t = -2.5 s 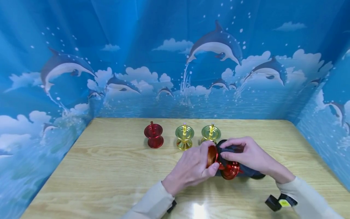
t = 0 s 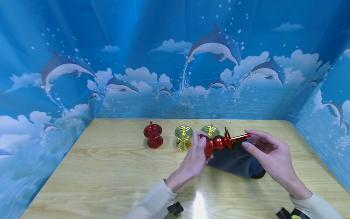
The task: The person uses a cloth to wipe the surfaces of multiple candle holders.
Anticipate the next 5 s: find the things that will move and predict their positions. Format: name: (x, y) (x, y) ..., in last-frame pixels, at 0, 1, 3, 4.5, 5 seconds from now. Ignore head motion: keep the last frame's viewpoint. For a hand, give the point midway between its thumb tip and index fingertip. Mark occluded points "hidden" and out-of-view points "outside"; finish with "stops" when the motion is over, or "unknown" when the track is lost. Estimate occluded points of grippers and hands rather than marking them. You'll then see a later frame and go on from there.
red candle holder: (220, 142) (217, 157) (239, 138) (241, 136) (238, 137)
dark gray and yellow cloth: (238, 162) (240, 166) (294, 172) (280, 171) (278, 169)
left hand: (207, 138) (228, 155) (243, 136) (246, 136) (229, 136)
right hand: (246, 138) (235, 152) (321, 130) (299, 192) (291, 191)

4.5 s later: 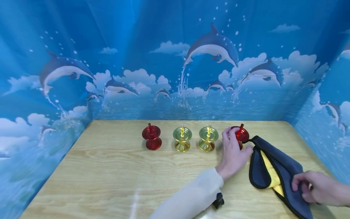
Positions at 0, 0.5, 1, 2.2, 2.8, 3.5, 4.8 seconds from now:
gold candle holder: (208, 138) (208, 138) (210, 137) (208, 145) (208, 149) (211, 152) (214, 155)
dark gray and yellow cloth: (279, 172) (277, 171) (267, 156) (295, 154) (271, 169) (268, 169) (250, 169)
left hand: (244, 137) (227, 137) (212, 136) (209, 143) (211, 145) (214, 150) (220, 154)
right hand: (298, 193) (290, 192) (283, 162) (307, 129) (265, 143) (252, 146) (227, 146)

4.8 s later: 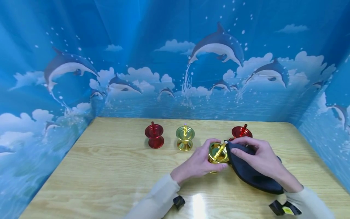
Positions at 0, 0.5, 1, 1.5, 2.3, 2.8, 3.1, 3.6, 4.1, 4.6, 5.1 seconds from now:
gold candle holder: (218, 155) (218, 155) (217, 156) (217, 156) (215, 153) (215, 152) (214, 151) (213, 152) (211, 151) (209, 149) (208, 150)
dark gray and yellow cloth: (254, 170) (253, 173) (253, 173) (251, 174) (248, 173) (246, 173) stops
left hand: (224, 154) (225, 153) (226, 155) (226, 156) (223, 153) (223, 152) (224, 153) (221, 152) (220, 151) (216, 147) (212, 154)
right hand: (231, 146) (227, 149) (222, 156) (223, 153) (229, 148) (223, 149) (220, 150) (223, 149) (225, 154) (221, 158) (221, 158)

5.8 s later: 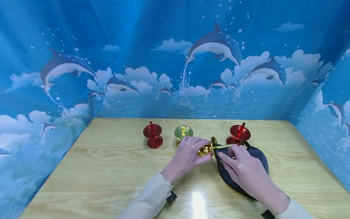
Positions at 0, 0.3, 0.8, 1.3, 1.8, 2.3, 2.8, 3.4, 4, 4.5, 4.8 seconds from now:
dark gray and yellow cloth: (242, 170) (241, 172) (236, 174) (235, 172) (235, 177) (236, 179) (237, 177) (237, 176) (235, 178) (240, 165) (236, 166)
left hand: (212, 149) (212, 150) (213, 151) (213, 150) (212, 154) (208, 159) (212, 154) (211, 158) (207, 156) (203, 153) (206, 157)
right hand: (219, 159) (218, 156) (219, 148) (219, 144) (214, 153) (215, 159) (221, 152) (224, 160) (226, 162) (242, 142) (230, 145)

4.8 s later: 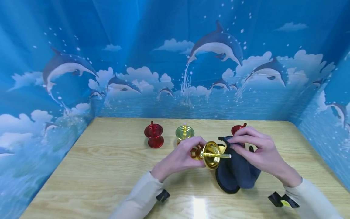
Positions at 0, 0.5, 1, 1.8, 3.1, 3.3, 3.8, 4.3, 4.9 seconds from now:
gold candle holder: (206, 154) (204, 151) (201, 148) (204, 152) (202, 148) (203, 148) (203, 145) (203, 141) (204, 146)
dark gray and yellow cloth: (237, 167) (232, 171) (237, 167) (234, 174) (236, 170) (233, 170) (230, 170) stops
left hand: (208, 157) (207, 154) (204, 151) (208, 156) (198, 148) (201, 149) (202, 147) (202, 142) (205, 149)
right hand: (231, 146) (218, 158) (234, 146) (223, 156) (225, 144) (219, 147) (214, 148) (213, 150) (215, 145)

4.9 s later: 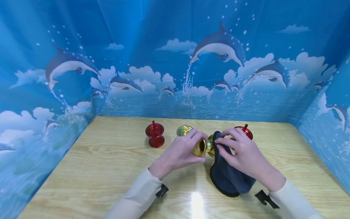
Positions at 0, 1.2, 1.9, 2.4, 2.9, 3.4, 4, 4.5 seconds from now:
gold candle holder: (206, 147) (203, 139) (201, 131) (200, 132) (205, 131) stops
dark gray and yellow cloth: (230, 169) (242, 156) (227, 161) stops
left hand: (206, 149) (198, 139) (197, 129) (202, 132) (200, 126) (205, 133) (201, 129) (202, 131)
right hand: (216, 145) (242, 125) (219, 141) (210, 138) stops

